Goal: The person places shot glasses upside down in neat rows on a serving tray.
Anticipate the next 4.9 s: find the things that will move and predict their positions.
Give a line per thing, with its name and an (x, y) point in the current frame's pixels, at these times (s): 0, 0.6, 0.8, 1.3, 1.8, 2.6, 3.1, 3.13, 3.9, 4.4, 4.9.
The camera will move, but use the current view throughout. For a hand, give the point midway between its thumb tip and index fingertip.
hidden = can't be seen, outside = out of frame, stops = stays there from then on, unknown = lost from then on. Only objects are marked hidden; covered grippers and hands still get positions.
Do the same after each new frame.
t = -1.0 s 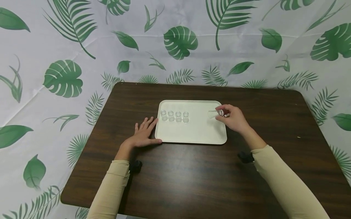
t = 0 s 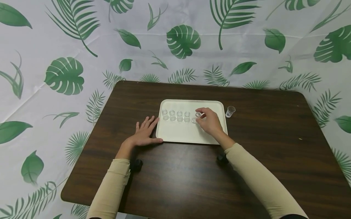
clear shot glass: (230, 111) (230, 111) (230, 111) (230, 111) (230, 111) (230, 111) (230, 111) (230, 111) (231, 115) (234, 115) (241, 110)
right hand: (198, 115) (197, 115) (197, 115) (204, 112) (238, 103) (233, 113) (230, 114) (231, 113) (231, 116) (234, 115) (240, 111)

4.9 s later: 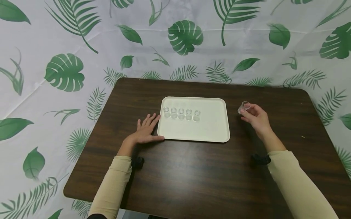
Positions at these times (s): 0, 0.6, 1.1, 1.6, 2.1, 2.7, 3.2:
clear shot glass: (243, 108) (228, 106) (212, 114) (207, 115) stops
right hand: (243, 109) (228, 106) (211, 113) (208, 117) (207, 116) (208, 114) (217, 117)

